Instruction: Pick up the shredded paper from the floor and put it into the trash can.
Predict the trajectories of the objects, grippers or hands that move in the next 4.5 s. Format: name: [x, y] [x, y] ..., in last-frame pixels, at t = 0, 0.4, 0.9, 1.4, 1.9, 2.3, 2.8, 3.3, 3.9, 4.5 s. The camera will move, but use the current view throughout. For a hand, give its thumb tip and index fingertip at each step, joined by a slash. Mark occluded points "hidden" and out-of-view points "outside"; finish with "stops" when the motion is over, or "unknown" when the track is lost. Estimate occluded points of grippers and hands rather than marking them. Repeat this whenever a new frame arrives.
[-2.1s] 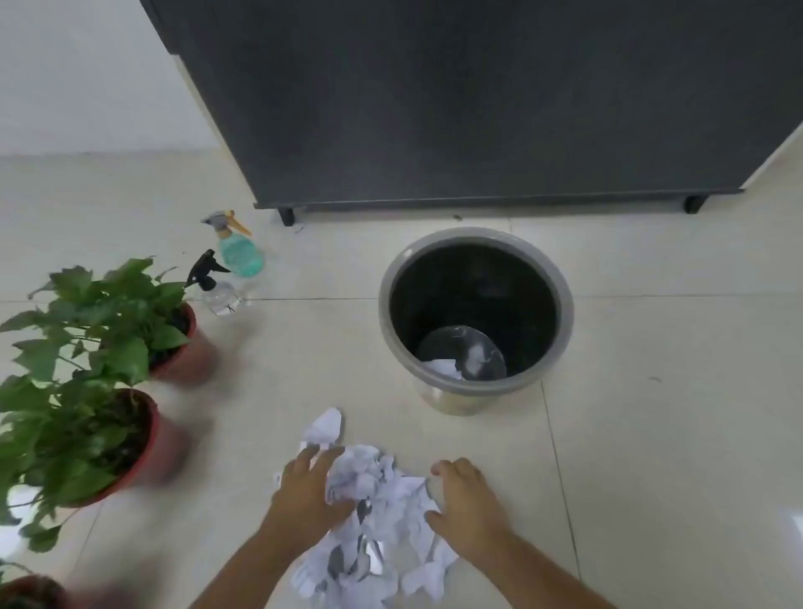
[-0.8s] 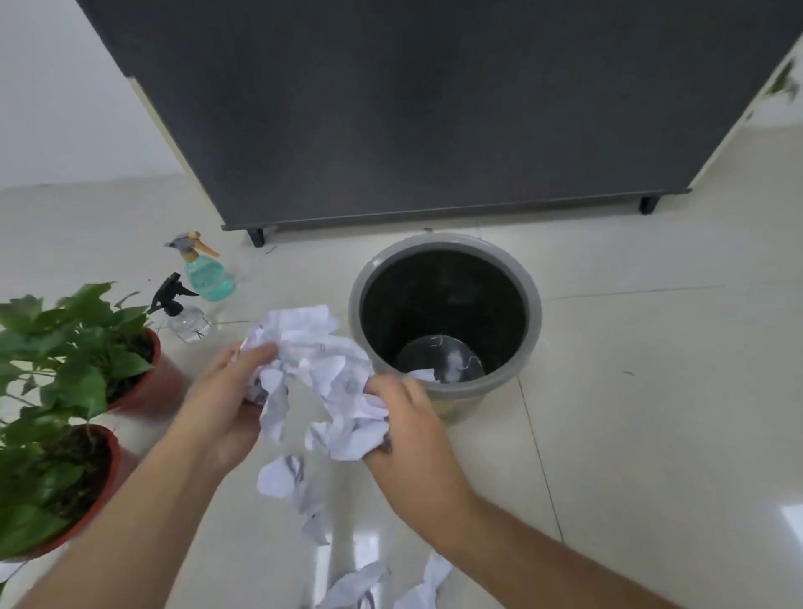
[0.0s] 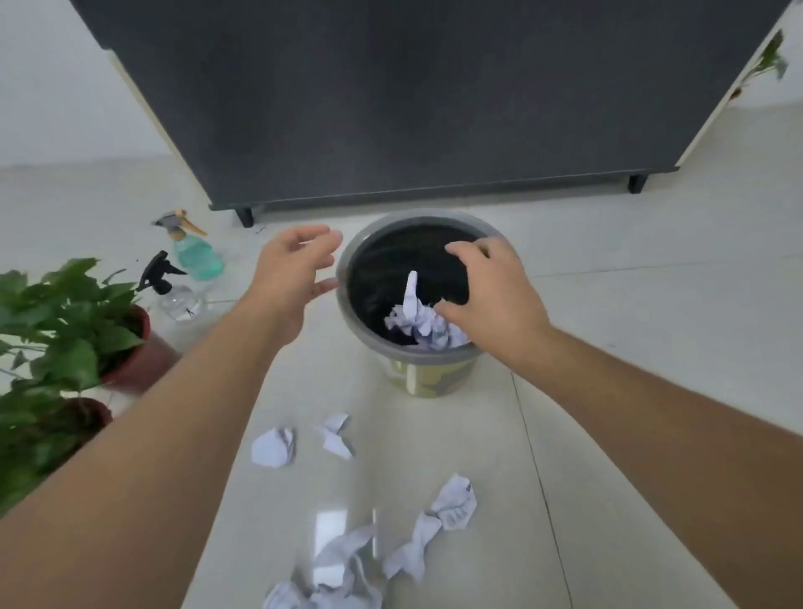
bunch of torn white paper strips: [331, 580] [331, 580] [329, 590] [317, 526] [254, 269] [403, 148] [427, 302] hidden hidden hidden
small wad of white paper scraps: [435, 519] [435, 519] [390, 532] [395, 524] [340, 352] [504, 208] [450, 249] hidden hidden hidden
small white paper scrap: [335, 436] [335, 436] [335, 436] [335, 436] [335, 436] [335, 436] [335, 436] [335, 436] [334, 437] [324, 196]
left hand: [340, 233]/[333, 233] [318, 467]/[298, 418] outside/[358, 587] outside/[316, 568] [283, 311]/[273, 295] [410, 197]/[408, 200] [447, 298]/[425, 258] [335, 402]/[312, 367] [336, 441]/[337, 447] [336, 198]/[330, 210]
right hand: [438, 303]/[449, 247] [421, 496]/[420, 448] [399, 593]/[402, 514] [405, 533]/[408, 531] [332, 338]/[343, 340] [464, 223]/[474, 225] [432, 265]/[455, 221] [374, 486]/[375, 450] [441, 511]/[449, 482] [371, 476]/[373, 438]

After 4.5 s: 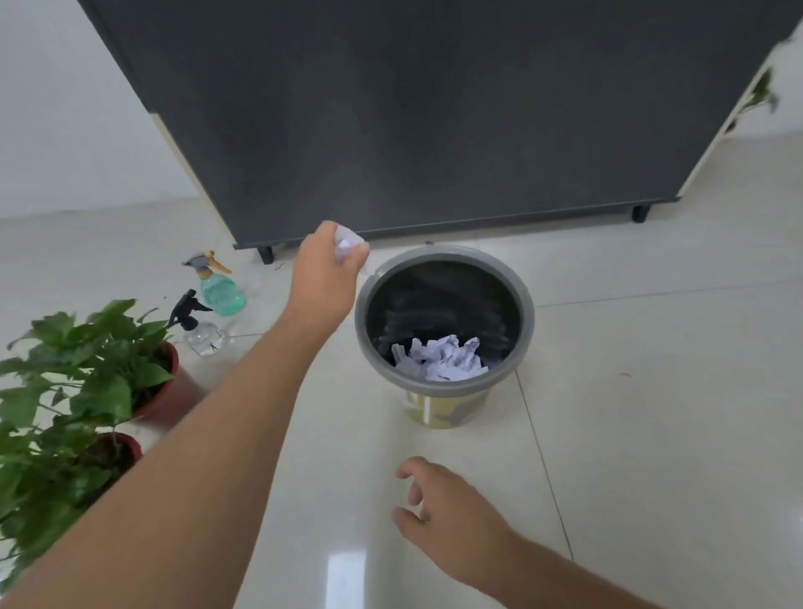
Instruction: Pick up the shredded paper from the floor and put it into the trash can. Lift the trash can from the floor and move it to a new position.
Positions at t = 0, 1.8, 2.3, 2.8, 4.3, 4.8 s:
left hand: [359, 243]/[353, 253] [355, 329]/[361, 360] unknown
right hand: [394, 506]/[394, 468] [536, 313]/[527, 311] unknown

